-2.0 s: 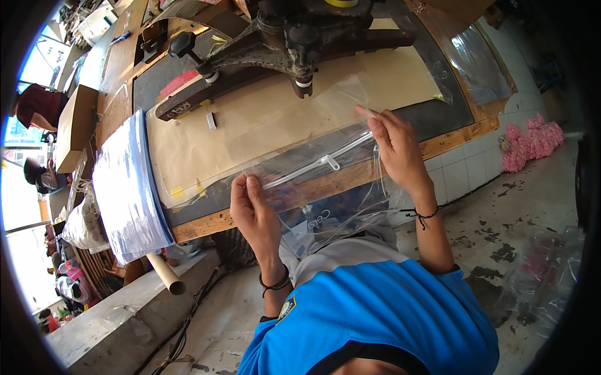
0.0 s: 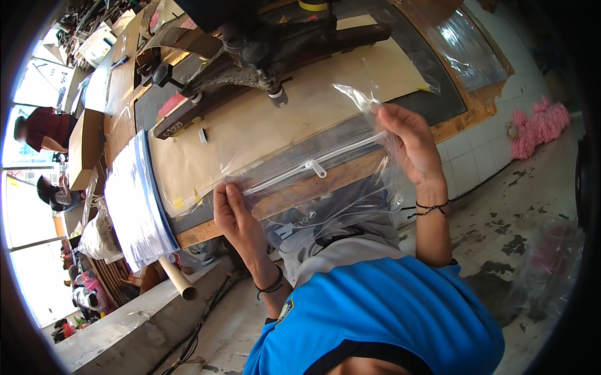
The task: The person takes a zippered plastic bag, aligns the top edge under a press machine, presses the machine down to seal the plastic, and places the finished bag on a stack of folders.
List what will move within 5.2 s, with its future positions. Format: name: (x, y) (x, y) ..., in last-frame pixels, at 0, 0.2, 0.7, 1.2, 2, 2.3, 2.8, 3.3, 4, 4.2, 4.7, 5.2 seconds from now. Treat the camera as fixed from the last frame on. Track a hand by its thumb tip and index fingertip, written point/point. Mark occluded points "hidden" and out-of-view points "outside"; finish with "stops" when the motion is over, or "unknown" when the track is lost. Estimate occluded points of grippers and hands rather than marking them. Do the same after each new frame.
clear plastic bag with white zipper: (315, 178) (313, 178) (313, 175) (311, 167) (317, 166) (316, 169) (316, 177) (319, 177) (320, 176) (318, 175) (361, 176) (455, 136)
left hand: (227, 184)/(241, 185) (225, 184)/(240, 184) (226, 182)/(237, 177) (232, 169)/(229, 154) (237, 163)/(248, 159) (234, 164)/(247, 173) (230, 173)/(243, 184) (236, 173)/(244, 170) (241, 173)/(240, 169) (240, 170)/(242, 162) (290, 168)/(291, 161) (417, 85)/(411, 87)
right hand: (383, 112)/(369, 107) (380, 116)/(367, 109) (376, 122)/(376, 110) (373, 106)/(374, 95) (374, 108)/(374, 99) (374, 111)/(374, 103) (372, 117)/(374, 110) (377, 117)/(377, 107) (379, 115)/(377, 104) (373, 113)/(371, 104) (416, 124)/(415, 116) (508, 126)/(508, 119)

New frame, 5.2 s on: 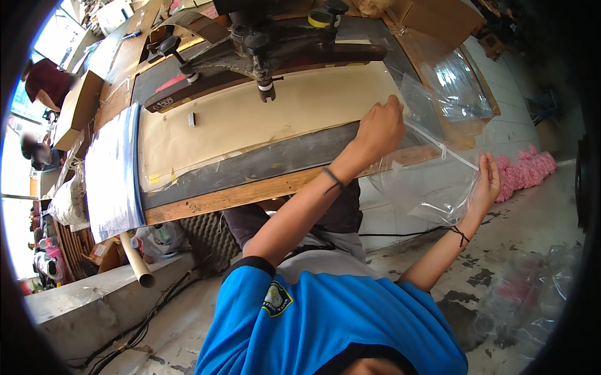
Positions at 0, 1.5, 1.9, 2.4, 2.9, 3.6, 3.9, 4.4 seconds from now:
clear plastic bag with white zipper: (430, 161) (286, 159) (279, 137) (280, 129) (279, 128) (278, 125) (281, 124) (280, 115)
left hand: (400, 109)/(394, 110) (217, 126)/(225, 121) (209, 114)/(215, 106) (209, 107)/(214, 101) (209, 105)/(212, 95) (213, 102)/(203, 99) (216, 100)/(213, 95) (214, 92)/(217, 89)
right hand: (484, 159)/(486, 153) (333, 100)/(332, 96) (319, 80)/(319, 77) (317, 74)/(319, 70) (321, 77)/(323, 71) (320, 74)/(324, 69) (321, 74)/(325, 72) (319, 65)/(325, 68)

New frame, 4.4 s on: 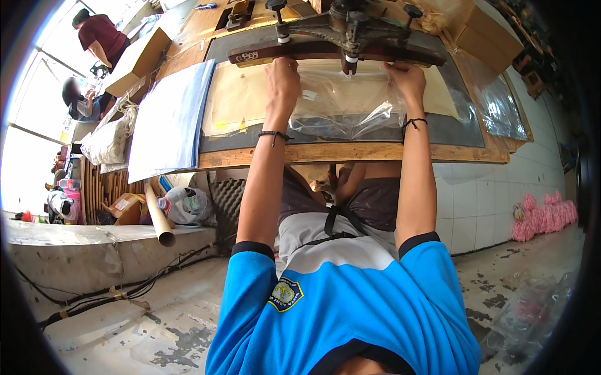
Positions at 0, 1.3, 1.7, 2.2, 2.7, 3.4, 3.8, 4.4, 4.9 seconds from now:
clear plastic bag with white zipper: (347, 100) (348, 112) stops
left hand: (292, 65)/(295, 64) (292, 72)/(287, 74) (295, 81)/(294, 79) (291, 82)/(292, 76) (290, 83)/(291, 80) (290, 85)/(292, 81) (292, 84)/(291, 75) stops
right hand: (385, 64)/(389, 69) (389, 73)/(394, 77) (394, 83)/(394, 81) (395, 83)/(395, 82) (395, 81)/(394, 82) (397, 85)/(396, 83) stops

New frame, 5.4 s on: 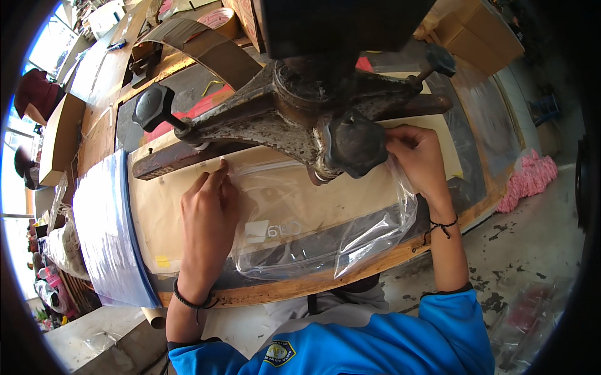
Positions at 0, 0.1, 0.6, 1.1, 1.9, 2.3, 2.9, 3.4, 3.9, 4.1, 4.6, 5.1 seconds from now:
left hand: (225, 182)/(227, 161) (225, 182)/(226, 161) (227, 178)/(227, 158) (225, 178)/(226, 159) (227, 177)/(227, 155) (228, 179)/(226, 167) (229, 182)/(227, 174) (230, 183)/(228, 175) (228, 179)/(224, 162) (228, 180)/(225, 169) (228, 179)/(226, 171) (231, 182)/(228, 172)

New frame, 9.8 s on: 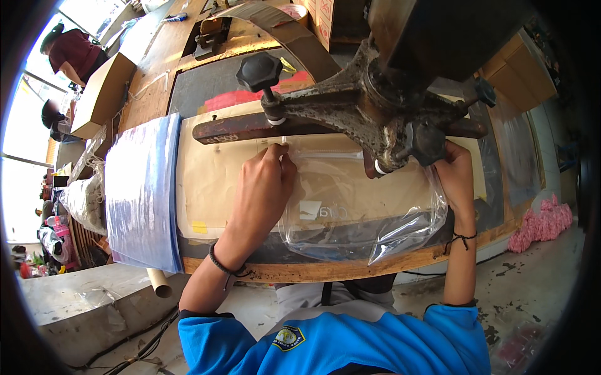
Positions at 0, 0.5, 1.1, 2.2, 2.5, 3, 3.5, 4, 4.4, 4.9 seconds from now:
left hand: (286, 161)/(285, 152) (285, 161)/(285, 151) (282, 158)/(284, 146) (283, 159)/(284, 151) (285, 155)/(285, 149) (273, 209)/(279, 182) (267, 236)/(275, 205) (290, 246)/(290, 224) stops
right hand: (425, 150)/(424, 150) (426, 152)/(424, 151) (425, 152)/(424, 151) (427, 154)/(424, 152) (425, 149)/(424, 146) (436, 170)/(432, 161) (518, 164)/(513, 154) (493, 194)/(496, 189) stops

